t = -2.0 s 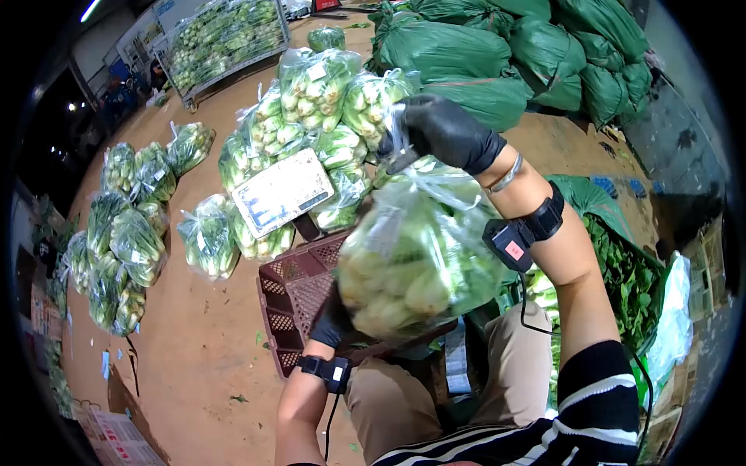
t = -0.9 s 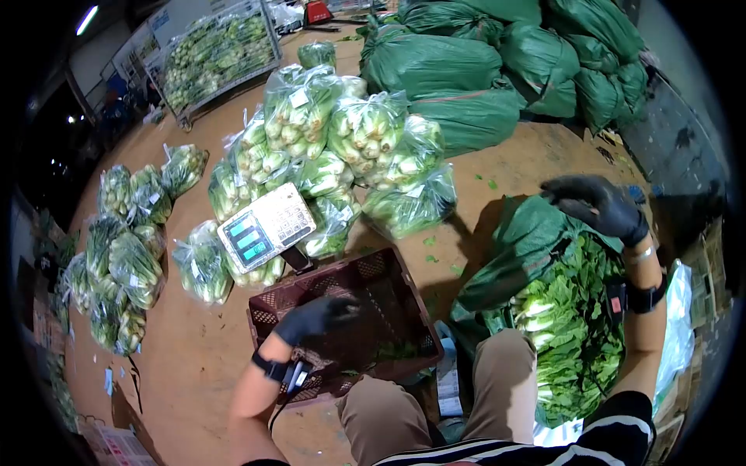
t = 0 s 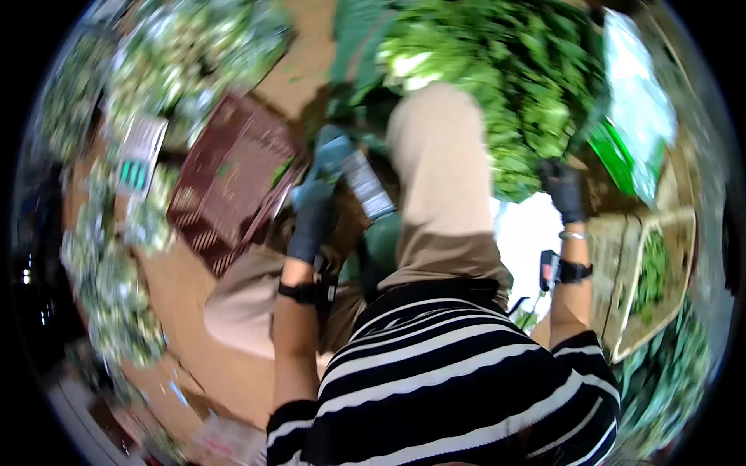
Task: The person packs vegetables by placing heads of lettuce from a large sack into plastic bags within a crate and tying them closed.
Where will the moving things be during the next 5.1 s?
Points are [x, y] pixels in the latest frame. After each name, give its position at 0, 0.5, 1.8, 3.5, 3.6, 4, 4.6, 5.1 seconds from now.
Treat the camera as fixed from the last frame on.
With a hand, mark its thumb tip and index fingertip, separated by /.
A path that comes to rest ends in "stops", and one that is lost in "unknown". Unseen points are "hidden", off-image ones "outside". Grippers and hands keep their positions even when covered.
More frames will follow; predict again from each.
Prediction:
clear plastic bag: hidden [517, 236] [459, 159] [314, 198] [319, 148] [266, 69] [228, 147] [221, 199]
left hand: [329, 220]/[326, 213] [308, 216]/[308, 205] [448, 209]/[446, 197] [199, 218]/[201, 202] [206, 184]/[208, 185] [173, 166]/[164, 165] [150, 245]/[152, 238] [134, 245]/[127, 234]
right hand: [523, 166]/[523, 158] [506, 239]/[510, 242] [533, 226]/[533, 220] [224, 174]/[217, 165] [250, 114]/[240, 108] [251, 84]/[241, 73] [287, 94]/[276, 85] [189, 123]/[179, 114]

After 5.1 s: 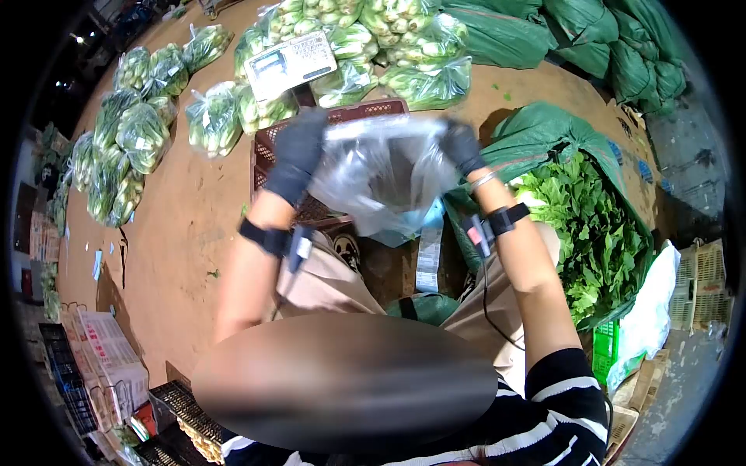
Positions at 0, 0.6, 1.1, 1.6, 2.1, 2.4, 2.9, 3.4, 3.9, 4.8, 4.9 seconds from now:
clear plastic bag: [382, 175] [341, 184] [333, 185] [347, 187] [353, 172] [379, 149] [412, 156] stops
bunch of lettuce heads: hidden hidden hidden hidden hidden hidden [547, 203] [557, 206] [556, 214] [600, 185] [593, 166]
left hand: [292, 116]/[296, 100] [264, 165]/[262, 148] [330, 195]/[333, 183] [308, 179]/[302, 166] [315, 197]/[323, 184] [347, 155]/[354, 147] [515, 192]/[509, 193] [543, 204]/[528, 202] [554, 207]/[549, 209] [595, 169]/[594, 166] [568, 132]/[569, 124]
right hand: [450, 112]/[448, 97] [402, 141]/[409, 143] [348, 133]/[341, 122] [372, 177]/[366, 159] [368, 126]/[359, 128] [525, 104]/[517, 88] [526, 269]/[519, 265] [553, 229]/[542, 226] [553, 230]/[543, 223] [558, 239]/[565, 226] [560, 207]/[567, 191]

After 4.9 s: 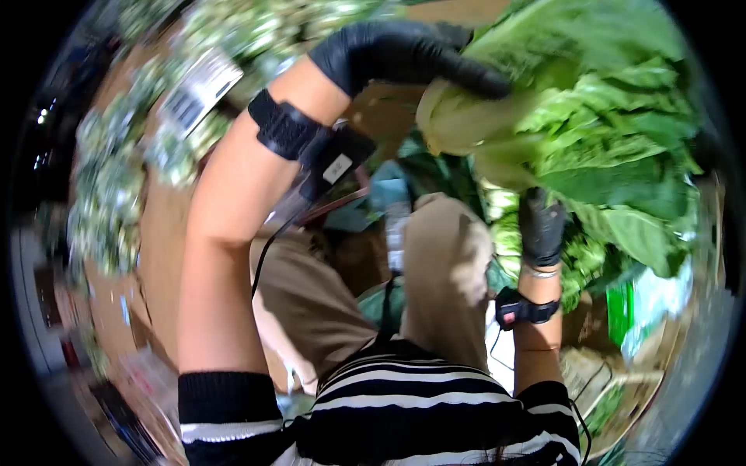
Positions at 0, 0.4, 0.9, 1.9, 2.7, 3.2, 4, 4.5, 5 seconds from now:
clear plastic bag: [346, 142] [346, 142] [346, 142] [306, 161] [296, 162] [302, 154] [282, 162] stops
bunch of lettuce heads: [559, 128] [284, 129] [297, 162] [313, 164] [311, 169] [278, 182] stops
bunch of lettuce heads: hidden hidden hidden hidden hidden [534, 199] [532, 200] [546, 206] [547, 189]
left hand: [485, 86]/[504, 67] [226, 176]/[238, 154] [271, 182]/[268, 155] [284, 184]/[275, 166] [276, 190]/[281, 164] [378, 154]/[379, 155] [512, 202]/[500, 178] [519, 185]/[510, 185] [530, 180]/[523, 184]
right hand: [527, 185]/[532, 163] [278, 202]/[271, 188] [270, 200]/[272, 206] [268, 185]/[245, 163] [291, 144]/[282, 128] [568, 258]/[563, 251] [496, 242]/[508, 238] [521, 213]/[518, 220] [546, 205]/[534, 198]

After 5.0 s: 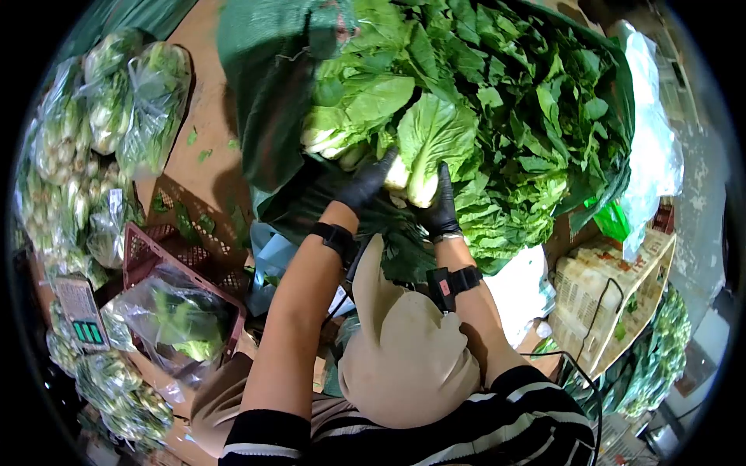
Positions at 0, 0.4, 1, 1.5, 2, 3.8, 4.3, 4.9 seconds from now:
clear plastic bag: [173, 324] [173, 324] [173, 324] [173, 324] [173, 324] [162, 353] [159, 412] [162, 369]
bunch of lettuce heads: [186, 324] [186, 324] [186, 324] [186, 324] [186, 324] [177, 362] [175, 424] [178, 385]
bunch of lettuce heads: [429, 146] [526, 139] [153, 395] [185, 313] [166, 326] [157, 352] [152, 407] [164, 330]
left hand: [398, 147]/[396, 149] [445, 236]/[417, 232] [199, 396]/[186, 375] [191, 294]/[186, 279] [185, 316]/[178, 295] [183, 410]/[173, 397] [172, 438]/[154, 427] [190, 387]/[192, 387]
right hand: [439, 170]/[420, 161] [502, 251]/[486, 203] [140, 391]/[113, 374] [160, 277]/[152, 272] [170, 296]/[148, 269] [122, 303]/[122, 299] [123, 404]/[102, 373] [150, 353]/[133, 332]

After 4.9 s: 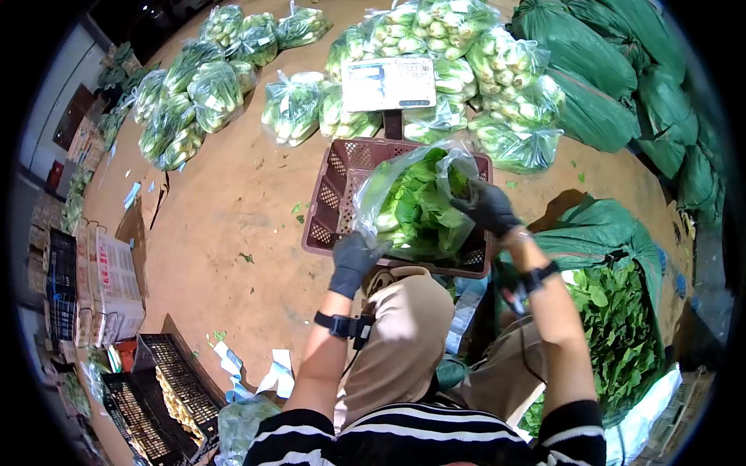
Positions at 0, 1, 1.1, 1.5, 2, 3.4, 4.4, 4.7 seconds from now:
clear plastic bag: [414, 200] [414, 196] [414, 197] [410, 199] [406, 203] [399, 184] stops
bunch of lettuce heads: [390, 218] [391, 197] [391, 197] [391, 197] hidden hidden hidden hidden
bunch of lettuce heads: [425, 198] [410, 192] stops
large pale lettuce head: hidden hidden [434, 232] [420, 222] [413, 214] [575, 371] [565, 328] [565, 328]
left hand: [392, 234]/[369, 231] [457, 211]/[461, 209] [453, 220]/[453, 214] [454, 214]/[454, 206] [413, 211]/[416, 184] [550, 263]/[560, 238] [517, 270]/[523, 250] [486, 255]/[493, 236]
right hand: [452, 195]/[463, 177] [481, 199]/[475, 192] [484, 202]/[478, 195] [492, 208]/[489, 194] [487, 210]/[484, 196] [590, 371]/[588, 363] [536, 354]/[540, 349] [593, 400]/[591, 401]

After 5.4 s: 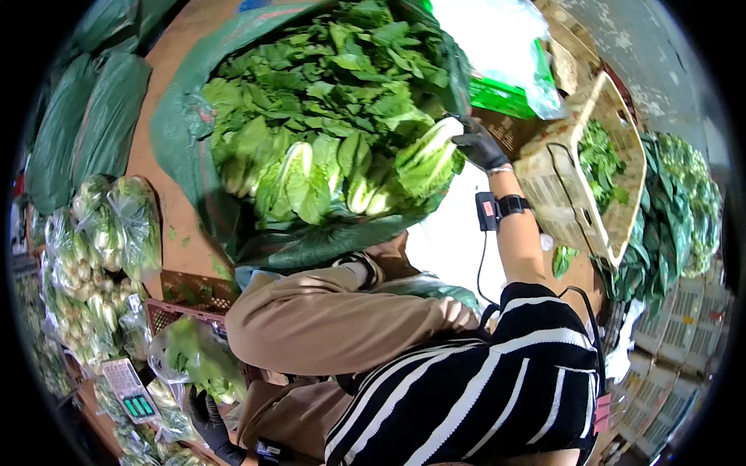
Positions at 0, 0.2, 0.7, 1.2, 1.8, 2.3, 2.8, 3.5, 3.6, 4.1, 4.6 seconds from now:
small lettuce head: [429, 157] [486, 206] [424, 307] [389, 317] [415, 279] [397, 274] [420, 267] [411, 299] [400, 288] [344, 304] outside
loose outer lettuce leaves: hidden hidden hidden hidden hidden [463, 259] [464, 273] [584, 155] [618, 127] hidden hidden
left hand: [206, 397]/[192, 385] [209, 399]/[194, 388] [376, 309]/[368, 272] [399, 302]/[407, 280] [431, 280]/[420, 236] [384, 260]/[403, 234] [380, 242]/[393, 228] [433, 300]/[427, 251] [426, 291]/[416, 244] [336, 378]/[323, 358] outside
right hand: [455, 139]/[448, 120] [484, 186]/[477, 162] [452, 266]/[398, 234] [425, 217]/[410, 215] [422, 242]/[406, 212] [430, 195]/[410, 188] [413, 236]/[399, 213] [637, 130]/[644, 128] [638, 130]/[657, 132] [469, 185]/[471, 167] [486, 193]/[487, 180]

